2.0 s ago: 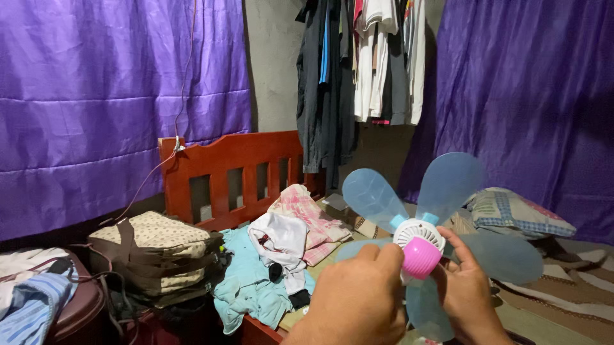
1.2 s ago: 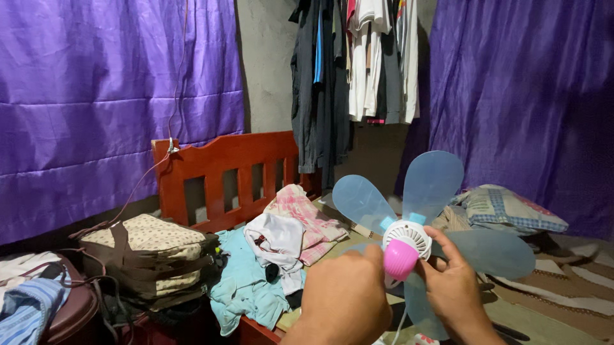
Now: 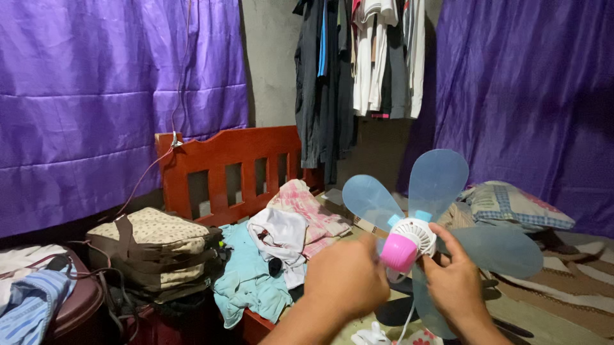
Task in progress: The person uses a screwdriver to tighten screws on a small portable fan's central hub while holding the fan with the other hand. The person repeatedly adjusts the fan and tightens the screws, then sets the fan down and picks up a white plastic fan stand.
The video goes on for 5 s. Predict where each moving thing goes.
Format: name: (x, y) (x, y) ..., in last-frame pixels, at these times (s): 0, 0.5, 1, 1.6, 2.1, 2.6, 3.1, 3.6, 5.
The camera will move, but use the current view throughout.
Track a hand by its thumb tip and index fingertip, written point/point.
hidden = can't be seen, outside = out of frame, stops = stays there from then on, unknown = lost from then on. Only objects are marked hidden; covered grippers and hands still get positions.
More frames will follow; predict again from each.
small fan with blue blades and pink cap: (411, 240) (412, 238) (410, 244) (408, 247) (398, 248) (402, 248) (390, 248) (385, 248) (398, 246)
left hand: (380, 266)/(369, 258) (375, 274)/(380, 253) (374, 293)/(374, 277) (377, 292)/(375, 280) (357, 287)/(352, 277) (356, 277)/(349, 283) (356, 280)/(345, 274) (357, 291)/(352, 277) (363, 302)/(363, 285)
right hand: (421, 255)/(432, 230) (422, 250)/(431, 222) (420, 259)/(428, 231) (419, 262)/(425, 234) (407, 263)/(416, 236) (409, 270)/(423, 239) (401, 261)/(411, 231) (397, 262)/(405, 235) (409, 263)/(420, 234)

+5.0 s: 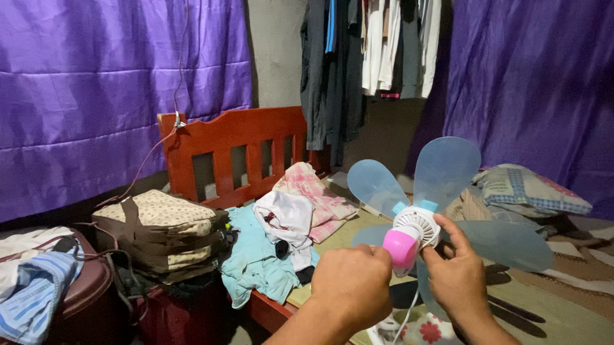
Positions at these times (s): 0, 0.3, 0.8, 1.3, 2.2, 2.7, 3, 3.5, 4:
small fan with blue blades and pink cap: (414, 230) (411, 231) (379, 268) (351, 281) (349, 282) (341, 280) stops
yellow-handled screwdriver: hidden hidden (320, 261) (323, 290) (292, 277) (296, 277) (291, 277) (294, 282) (295, 283)
left hand: (377, 285)/(376, 269) (368, 283)/(364, 268) (323, 266)/(315, 255) (322, 299)/(321, 290) (293, 286)/(291, 280) (296, 286)/(295, 281) (291, 287)/(290, 283) (293, 286)/(293, 286) (293, 289)/(293, 289)
right hand: (423, 248)/(435, 219) (422, 250)/(432, 219) (385, 280)/(394, 258) (355, 293)/(365, 276) (354, 295)/(371, 280) (330, 299)/(335, 301) (318, 288)/(319, 281) (314, 291)/(316, 292) (318, 292)/(316, 294)

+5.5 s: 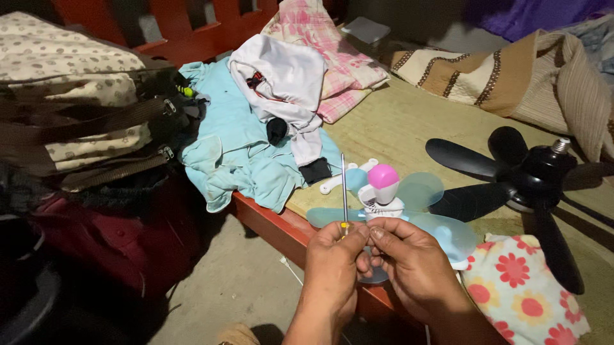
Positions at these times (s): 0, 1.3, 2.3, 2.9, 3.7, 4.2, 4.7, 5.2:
small fan with blue blades and pink cap: (383, 206) (376, 208) (376, 217) (376, 214) (362, 209) stops
yellow-handled screwdriver: (344, 221) (338, 221) (343, 218) (341, 217) (339, 218) (331, 219) (334, 219) (337, 220)
left hand: (364, 227)/(367, 232) (353, 222)/(355, 230) (357, 220)/(359, 228) (358, 219)/(360, 230) (355, 218)/(357, 229) (347, 219)/(350, 228) (350, 221)/(353, 229) (352, 220)/(358, 227)
right hand: (379, 232)/(364, 232) (395, 216)/(396, 202) (442, 214)/(438, 218) (445, 287)/(427, 221) (445, 206)/(443, 201) (419, 285)/(424, 270) (367, 232)/(360, 220) (364, 231)/(357, 226)

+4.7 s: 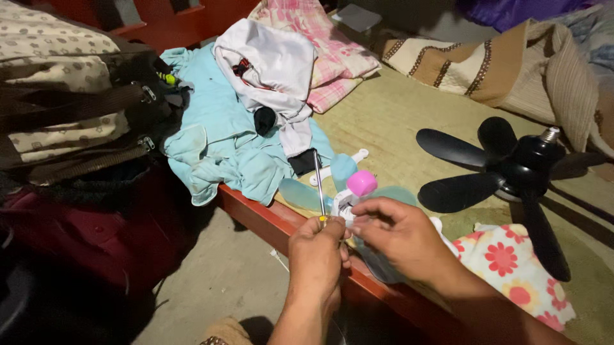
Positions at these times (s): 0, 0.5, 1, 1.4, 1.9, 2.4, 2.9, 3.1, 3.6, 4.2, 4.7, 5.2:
small fan with blue blades and pink cap: (352, 205) (352, 205) (352, 205) (354, 207) (356, 214) (391, 193) hidden hidden hidden hidden hidden hidden
yellow-handled screwdriver: (322, 217) (325, 218) (321, 221) (318, 204) (325, 208) (333, 184) hidden hidden hidden hidden hidden hidden
left hand: (339, 219)/(343, 226) (342, 218)/(347, 225) (335, 237)/(340, 229) (335, 210)/(331, 206) (343, 209)/(336, 220) (357, 191)/(355, 185) unknown
right hand: (357, 230)/(349, 217) (353, 228)/(346, 224) (377, 207)/(373, 205) (375, 200)/(370, 197) (365, 205)/(361, 203) (387, 183)/(379, 179) unknown

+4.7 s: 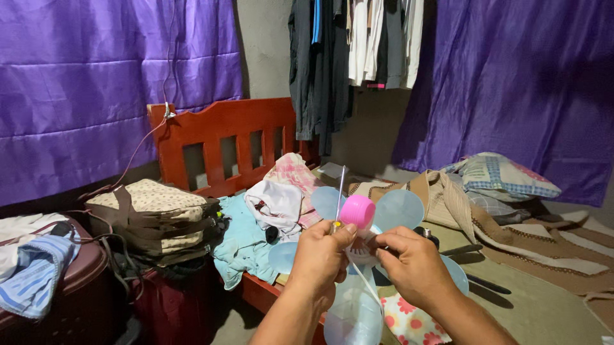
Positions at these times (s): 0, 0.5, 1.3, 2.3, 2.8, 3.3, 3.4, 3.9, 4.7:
small fan with blue blades and pink cap: (361, 243) (359, 247) (347, 227) (350, 225) (358, 237) (357, 243) (356, 242) (370, 233) (385, 238)
yellow-handled screwdriver: (337, 221) (335, 224) (318, 213) (322, 211) (329, 219) (330, 223) (330, 222) (316, 219) (359, 239)
left hand: (354, 225)/(355, 232) (351, 228)/(352, 235) (333, 214)/(337, 221) (335, 214)/(337, 220) (342, 226)/(346, 230) (343, 229)/(344, 234) (341, 229)/(344, 233) (318, 226)/(310, 214) (352, 242)/(354, 239)
right hand: (379, 252)/(375, 243) (377, 261)/(374, 255) (432, 229)/(447, 217) (377, 248)/(394, 199) (377, 275)/(363, 203) (372, 268)/(349, 228) (370, 266)/(350, 229) (378, 257)/(369, 217) (387, 260)/(383, 223)

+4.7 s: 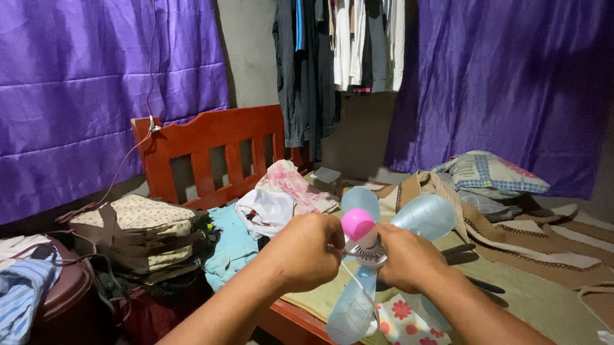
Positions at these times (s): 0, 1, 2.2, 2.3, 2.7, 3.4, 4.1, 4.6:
yellow-handled screwdriver: (342, 251) (339, 252) (361, 249) (362, 250) (362, 250) (361, 250) (363, 254) (361, 256)
left hand: (334, 255)/(337, 251) (327, 256)/(334, 248) (361, 215)/(336, 227) (362, 214)/(343, 215) (362, 216)/(343, 212) (364, 207)/(342, 223) (357, 228)/(348, 219) (358, 237)/(359, 203)
right hand: (374, 270)/(370, 231) (378, 277)/(372, 238) (376, 275)/(373, 245) (372, 281)/(371, 247) (364, 282)/(368, 247) (368, 283)/(374, 247) (367, 282)/(373, 241) (364, 283)/(366, 242)

